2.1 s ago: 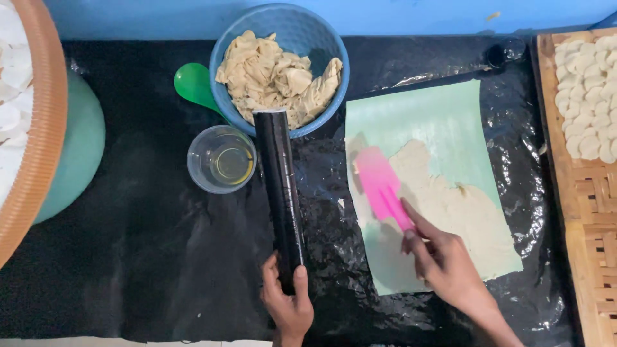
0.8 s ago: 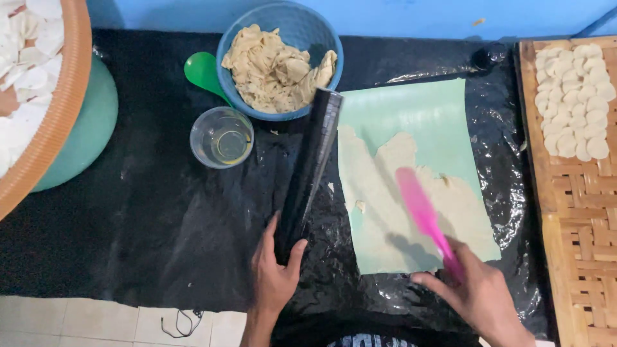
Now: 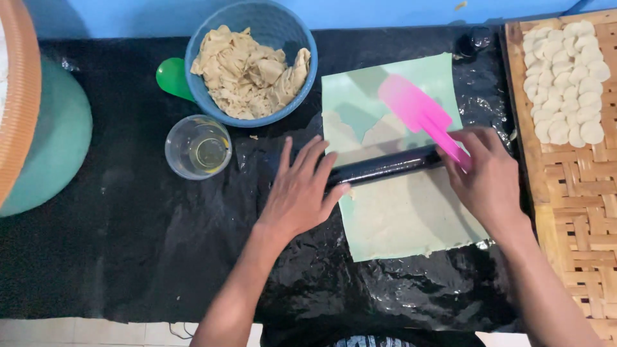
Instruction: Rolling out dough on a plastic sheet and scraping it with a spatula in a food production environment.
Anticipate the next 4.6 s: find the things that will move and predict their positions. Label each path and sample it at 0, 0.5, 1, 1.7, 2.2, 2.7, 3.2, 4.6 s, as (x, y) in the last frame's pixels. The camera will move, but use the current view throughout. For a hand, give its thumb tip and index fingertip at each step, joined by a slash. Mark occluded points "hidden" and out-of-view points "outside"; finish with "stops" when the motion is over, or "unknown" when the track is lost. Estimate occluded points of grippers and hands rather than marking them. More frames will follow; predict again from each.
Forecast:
black rolling pin: (371, 170) (359, 181) (367, 214) (364, 185) (357, 221) (289, 164) (275, 150) (275, 150)
pink spatula: (432, 125) (427, 151) (534, 182) (441, 171) (456, 179) (356, 106) (348, 41) (324, 70)
left hand: (341, 185)/(335, 154) (364, 189)/(346, 151) (344, 237)/(353, 207) (356, 193)/(349, 153) (345, 233)/(337, 204) (306, 169)/(275, 147) (289, 128)/(274, 139) (284, 123)/(272, 139)
right hand: (445, 154)/(449, 135) (432, 174)/(445, 166) (514, 199)/(509, 193) (445, 195)/(456, 189) (455, 207)/(454, 197) (370, 117)/(357, 94) (309, 72)/(339, 55) (274, 97)/(301, 84)

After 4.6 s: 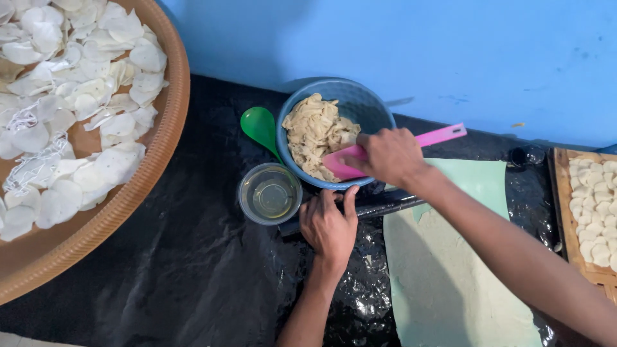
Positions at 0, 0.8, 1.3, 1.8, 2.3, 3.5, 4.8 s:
pink spatula: (393, 149) (379, 151) (379, 150) (378, 150) (371, 145) (382, 148) (394, 164)
right hand: (344, 161)/(367, 156) (332, 160)/(355, 157) (334, 146)/(356, 153) (332, 161)/(345, 149) (330, 155)/(341, 145) (332, 175)/(364, 154) (343, 177)/(367, 163)

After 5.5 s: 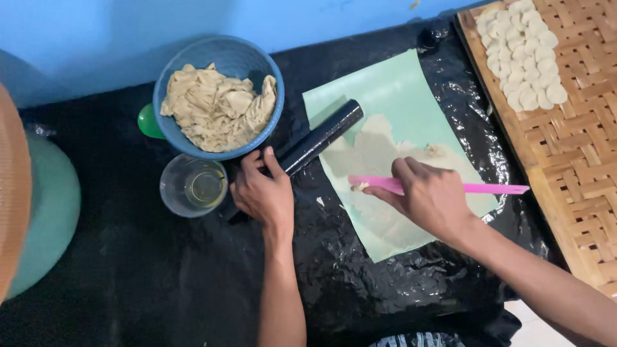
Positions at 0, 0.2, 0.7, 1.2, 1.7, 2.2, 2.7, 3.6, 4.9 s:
black rolling pin: (294, 160) (294, 160) (294, 160) (294, 160) (291, 166) (323, 208) (320, 202) (338, 195) (340, 250)
pink spatula: (436, 187) (423, 208) (399, 217) (407, 221) (479, 141) (462, 136) stops
small scrap of dough: (360, 186) (360, 191) (362, 202) (352, 205) (342, 208) stops
left hand: (269, 150)/(260, 155) (271, 151)/(261, 155) (270, 153)/(263, 156) (271, 154)/(264, 159) (296, 180)/(277, 156) (332, 220)/(323, 190) (325, 196)/(293, 166) (335, 209)/(331, 181) (303, 278)/(321, 239)
right hand: (368, 192)/(404, 182) (366, 213)/(387, 201) (368, 212)/(384, 207) (359, 228)/(367, 206) (461, 119)/(480, 114) (360, 187)/(361, 149) (338, 161)/(334, 127) (370, 161)/(384, 126) (379, 287)/(388, 247)

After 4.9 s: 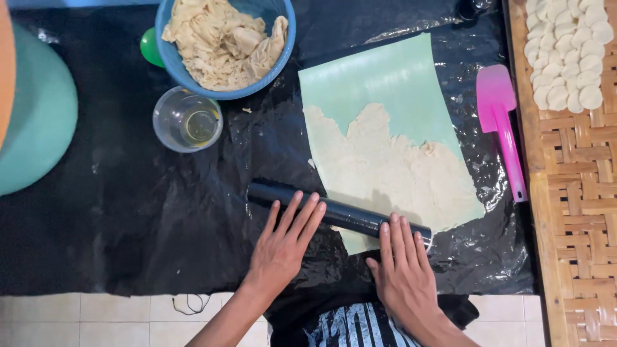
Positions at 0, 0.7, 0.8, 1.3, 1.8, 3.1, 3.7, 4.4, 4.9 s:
black rolling pin: (339, 215) (335, 201) (333, 191) (330, 199) (320, 184) (299, 183) (274, 170) (281, 169) (301, 195)
light green plastic sheet: (388, 146) (396, 161) (401, 152) (413, 144) stops
flattened sheet of dough: (392, 178) (388, 186) (391, 185) (389, 166) (389, 166) (389, 166) (389, 166) (392, 161) (396, 164)
left hand: (297, 236)/(321, 201) (315, 221)/(314, 191) (319, 218)/(311, 185) (322, 227)/(312, 194) (309, 181)/(275, 154) (298, 192)/(268, 167) (271, 174)/(261, 170) (285, 179)/(270, 172) (319, 211)/(307, 199)
right hand: (372, 257)/(389, 221) (426, 80)/(430, 62) (447, 75)/(454, 59) (353, 194)/(342, 155) (318, 151)/(306, 117) (304, 155)/(295, 119) (323, 194)/(331, 162) (306, 195)/(322, 151) (321, 190)/(327, 157)

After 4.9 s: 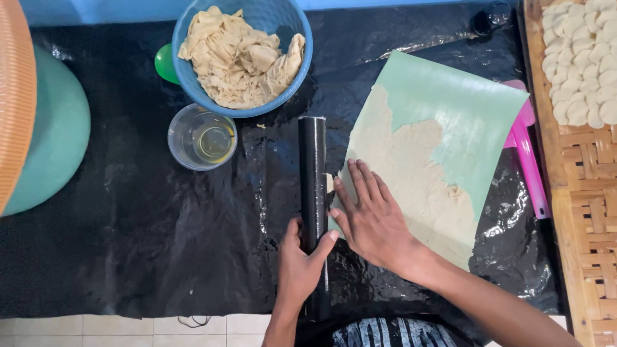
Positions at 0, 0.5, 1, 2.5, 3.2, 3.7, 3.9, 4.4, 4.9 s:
black rolling pin: (314, 216) (305, 222) (290, 214) (293, 209) (295, 210) (294, 210) (295, 213) (293, 216) (297, 225)
light green plastic sheet: (429, 162) (424, 159) (436, 164) (436, 164) (436, 164) (436, 164) (436, 164) (436, 164) (417, 174)
flattened sheet of dough: (412, 186) (416, 188) (428, 193) (428, 193) (428, 193) (428, 193) (428, 193) (428, 193) (412, 205)
small scrap of dough: (330, 182) (330, 182) (372, 164) (472, 162) (469, 163) (460, 153) (458, 165) (449, 178) (449, 178)
left hand: (333, 233)/(320, 219) (321, 237)/(318, 222) (305, 228)/(303, 215) (307, 220)/(302, 211) (309, 220)/(305, 211) (309, 220)/(306, 211) (310, 221)/(304, 210) (308, 225)/(305, 216) (308, 231)/(306, 221)
right hand: (335, 212)/(341, 178) (339, 199)/(337, 172) (360, 179)/(354, 164) (476, 168)/(483, 158) (481, 171)/(487, 154) (478, 171)/(478, 148) (472, 175)/(473, 166) (498, 187)/(489, 167) (476, 80)/(488, 70)

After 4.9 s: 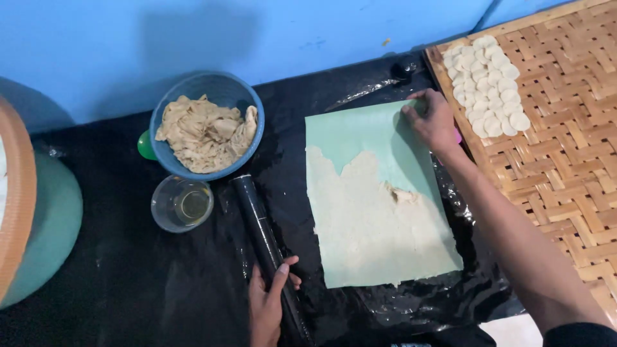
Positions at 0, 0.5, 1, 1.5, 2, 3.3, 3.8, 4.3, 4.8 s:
black rolling pin: (273, 260) (325, 237) (358, 219) (348, 202) (354, 227) (348, 223) (343, 206) (344, 195) (332, 169)
light green plastic sheet: (377, 195) (346, 215) (340, 214) stops
flattened sheet of dough: (377, 224) (350, 248) stops
left hand: (283, 264)/(281, 255) (325, 255)/(317, 221) (358, 234)/(353, 201) (350, 183)/(329, 152) (362, 241)/(340, 207) (360, 235)/(345, 200) (360, 196)/(331, 164) (362, 182)/(338, 150) (339, 184)/(323, 163)
right hand: (405, 109)/(413, 100) (401, 145)/(400, 141) (391, 207)/(391, 174) (372, 163)/(379, 131) (385, 221)/(393, 184) (389, 215)/(392, 182) (375, 185)/(380, 150) (377, 155)/(385, 128) (392, 176)/(390, 163)

